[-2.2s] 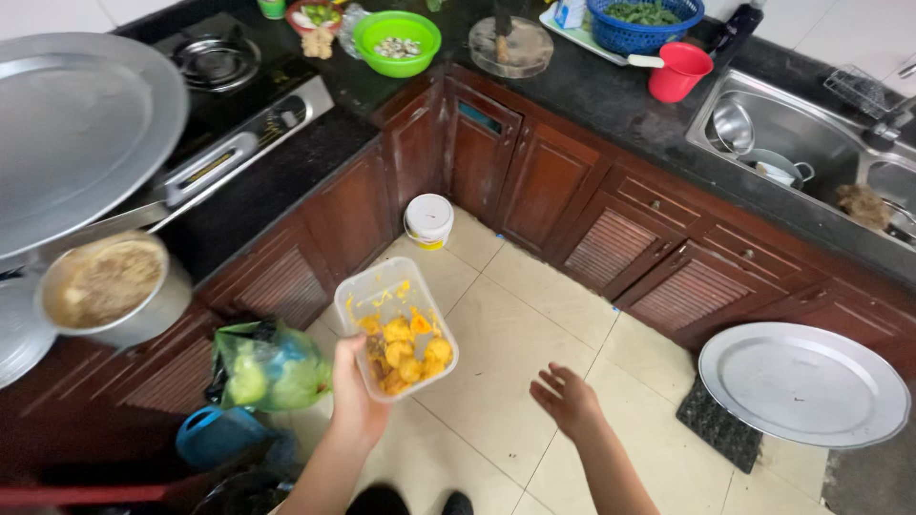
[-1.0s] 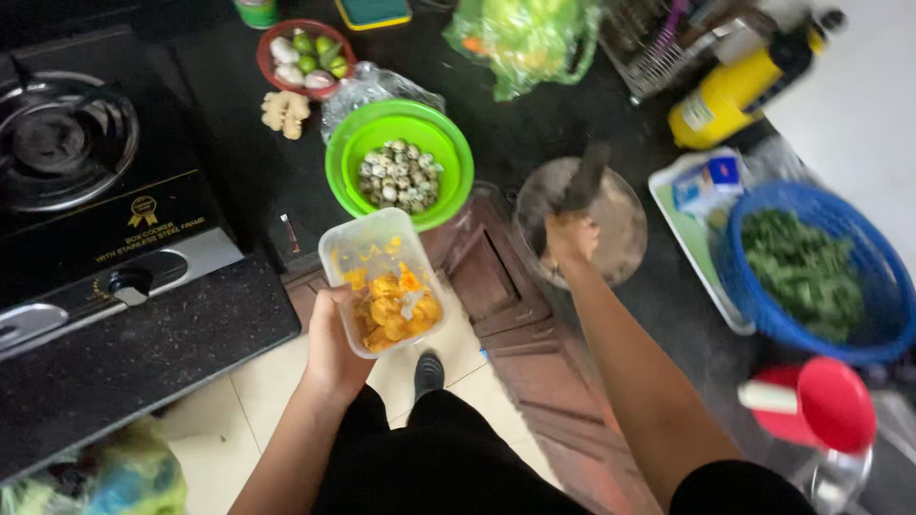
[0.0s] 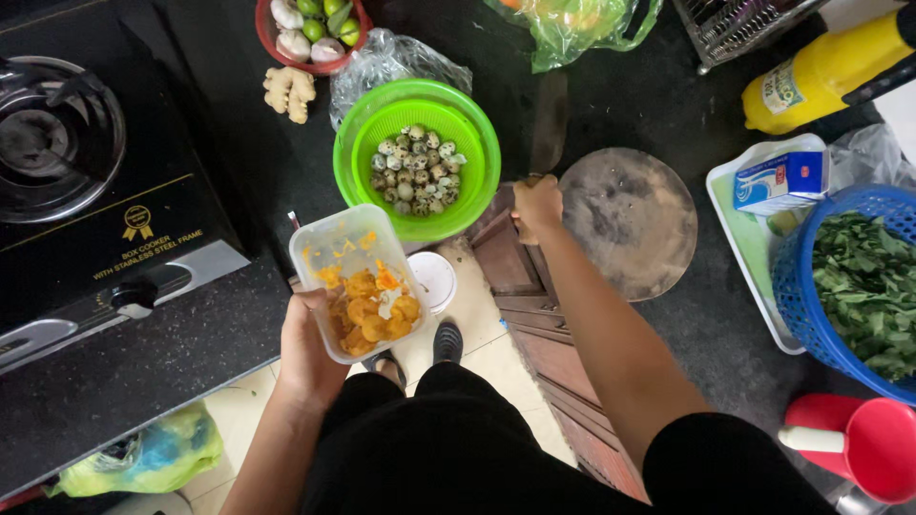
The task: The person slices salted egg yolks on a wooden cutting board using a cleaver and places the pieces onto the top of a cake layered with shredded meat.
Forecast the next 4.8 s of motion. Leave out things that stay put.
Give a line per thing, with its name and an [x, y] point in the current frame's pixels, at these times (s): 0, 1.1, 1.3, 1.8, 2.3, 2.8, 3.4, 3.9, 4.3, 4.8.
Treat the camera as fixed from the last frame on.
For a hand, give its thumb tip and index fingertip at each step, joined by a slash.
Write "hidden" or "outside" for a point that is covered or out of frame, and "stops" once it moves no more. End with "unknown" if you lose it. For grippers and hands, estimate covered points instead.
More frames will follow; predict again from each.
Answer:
clear plastic container of egg yolks: [358, 282] outside outside outside outside outside outside outside outside outside
cleaver with wooden handle: [547, 136] outside hidden hidden hidden hidden hidden hidden outside outside
round wooden cutting board: [625, 223] outside outside outside outside outside outside outside stops
left hand: [319, 291]/[359, 266] outside outside outside unknown
right hand: [520, 184]/[536, 187] outside outside outside unknown

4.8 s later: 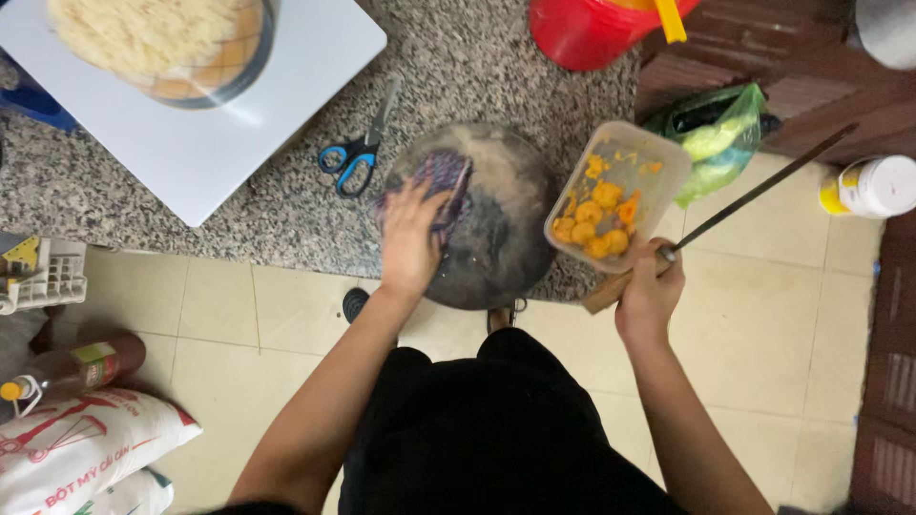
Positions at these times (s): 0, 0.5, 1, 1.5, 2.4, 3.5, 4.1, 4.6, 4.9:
clear plastic container of egg yolks: [617, 197] [639, 211] [644, 200] [629, 187] [511, 195] [490, 43] [466, 41] stops
cleaver with wooden handle: [723, 215] [747, 238] [746, 237] [740, 215] [587, 218] [569, 198] [582, 187] [558, 183] [557, 184]
purple patterned cloth: [441, 186] [511, 269] [436, 291] [483, 310] [300, 205] [368, 194] stops
left hand: [432, 239]/[451, 203] [467, 271]/[508, 261] [392, 306]/[444, 295] [458, 311]/[487, 316] [286, 226]/[261, 178] [448, 49]/[448, 56] [470, 49]/[474, 41] [464, 64]/[463, 42] [457, 44]/[450, 39]
right hand: [645, 244]/[646, 245] [660, 263]/[663, 265] [665, 255]/[670, 257] [650, 240]/[655, 243] [545, 238]/[547, 239] [530, 254]/[538, 255] [558, 229]/[564, 227] [537, 221]/[540, 224] [537, 219]/[541, 221]

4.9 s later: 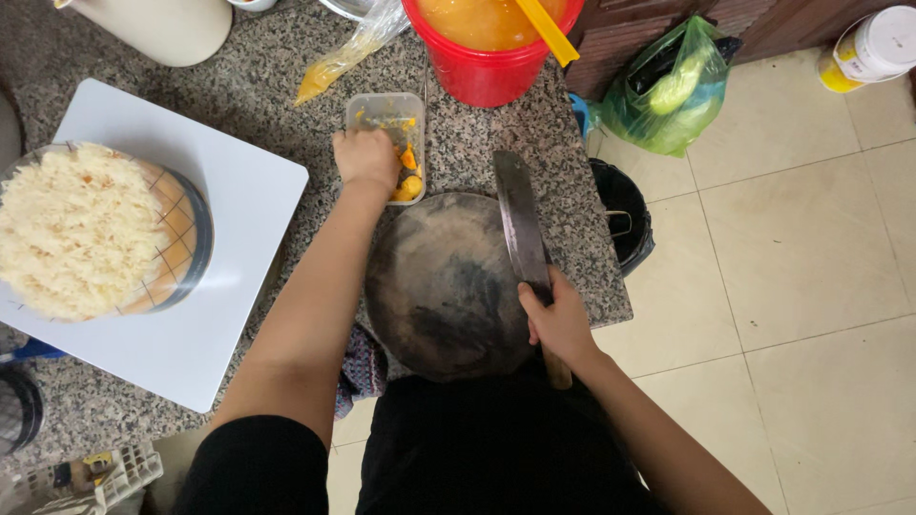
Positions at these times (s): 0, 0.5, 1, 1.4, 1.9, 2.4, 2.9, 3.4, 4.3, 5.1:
cleaver with wooden handle: [525, 243] [524, 242] [526, 245] [477, 217] [444, 215] [627, 210] [689, 213] [745, 240] [663, 257] [479, 278]
orange salted egg yolk: hidden hidden [402, 158] [389, 190] [479, 201] [650, 224] [704, 232] [672, 226] [559, 234] [460, 285]
left hand: [386, 152]/[379, 150] [382, 154]/[378, 151] [413, 173]/[399, 155] [401, 205]/[382, 175] [487, 229]/[468, 199] [627, 255]/[639, 221] [672, 257]/[687, 230] [671, 250]/[675, 206] [548, 248]/[566, 231] [465, 293]/[458, 280]
right hand: [520, 287]/[527, 282] [520, 286]/[525, 278] [521, 288]/[524, 280] [497, 271]/[509, 216] [461, 284]/[502, 205] [619, 295]/[665, 227] [669, 290]/[719, 236] [758, 240]/[771, 216] [664, 233]/[670, 217] [514, 331]/[503, 294]

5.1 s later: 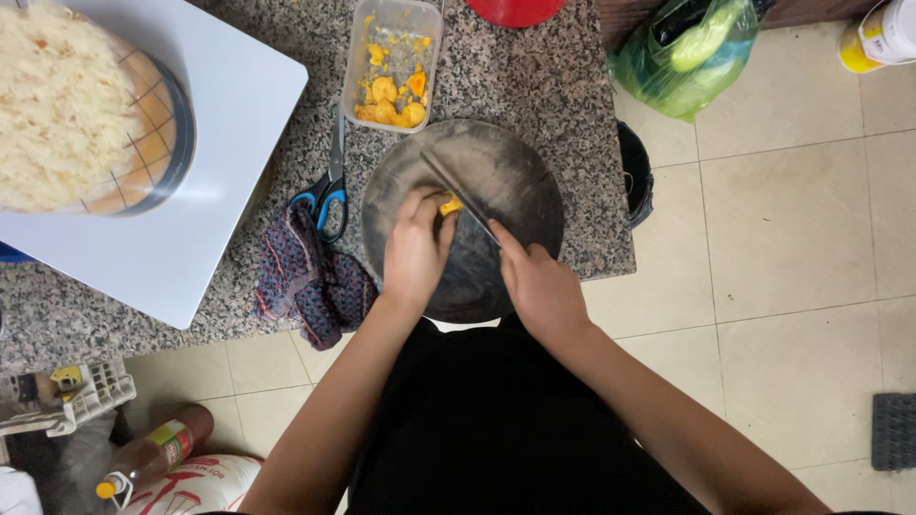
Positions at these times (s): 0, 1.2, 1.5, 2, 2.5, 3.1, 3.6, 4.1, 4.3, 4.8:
cleaver with wooden handle: [469, 203] [463, 208] [461, 205] [453, 207] [452, 204] [451, 205] [449, 200] stops
orange salted egg yolk: [449, 207] [457, 197] stops
right hand: [502, 260]/[493, 222] [501, 264]/[489, 224] [500, 262]/[487, 224] [496, 258]/[483, 220] [499, 257]/[482, 217] stops

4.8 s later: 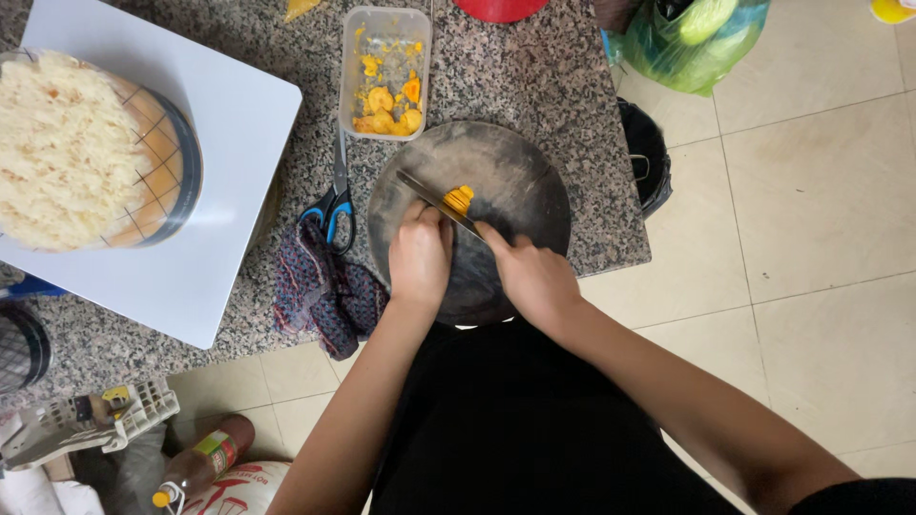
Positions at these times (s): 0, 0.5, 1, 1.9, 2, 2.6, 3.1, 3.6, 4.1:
cleaver with wooden handle: [449, 210] [448, 216] [447, 208] [444, 214] [447, 213] [447, 212] [517, 201] [537, 202] [509, 200]
left hand: [448, 220]/[442, 219] [447, 221]/[440, 223] [449, 220]/[442, 223] [447, 224]/[441, 225] [449, 223]/[442, 224] [448, 223]/[442, 223] [444, 222]/[450, 201] [443, 216]/[482, 191] [471, 223]/[451, 189]
right hand: [506, 258]/[482, 219] [509, 264]/[483, 223] [507, 256]/[480, 221] [504, 261]/[480, 226] [501, 258]/[478, 225] [498, 259]/[481, 225] [538, 257]/[540, 228] [550, 254]/[551, 232] [532, 247]/[531, 219]

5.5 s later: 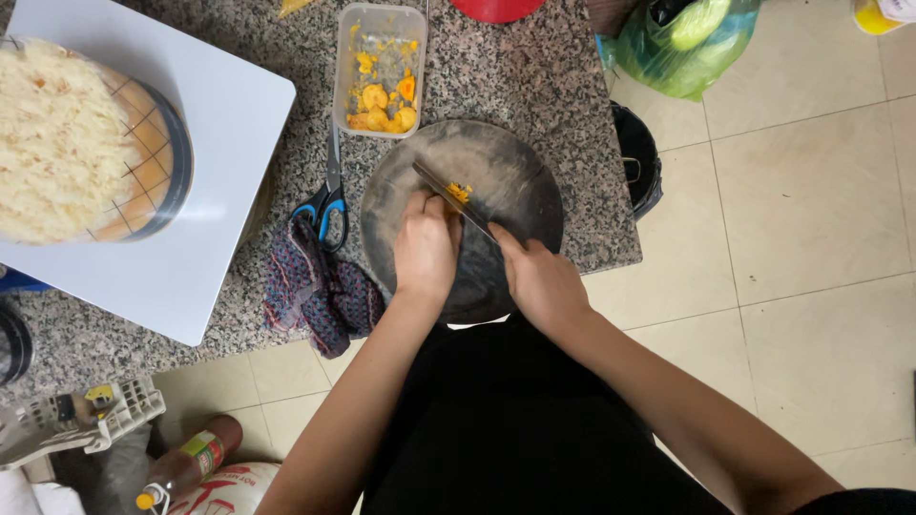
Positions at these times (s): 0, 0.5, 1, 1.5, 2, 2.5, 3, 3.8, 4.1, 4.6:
cleaver with wooden handle: [462, 209] [461, 210] [460, 208] [457, 208] [457, 208] [451, 212] [449, 208] [536, 226] [537, 243] [518, 246]
left hand: [454, 214]/[444, 206] [452, 216]/[444, 206] [451, 216]/[443, 210] [453, 219]/[443, 212] [451, 216]/[442, 212] [449, 216]/[440, 216] [448, 217]/[439, 218] [452, 229]/[421, 191] [464, 233]/[439, 189] [462, 232]/[446, 195]
right hand: [506, 258]/[493, 223] [507, 258]/[492, 224] [506, 257]/[491, 223] [506, 257]/[490, 225] [505, 258]/[487, 225] [503, 259]/[487, 228] [499, 257]/[483, 227] [557, 259]/[560, 269] [560, 262]/[566, 278] [538, 265]/[552, 283]

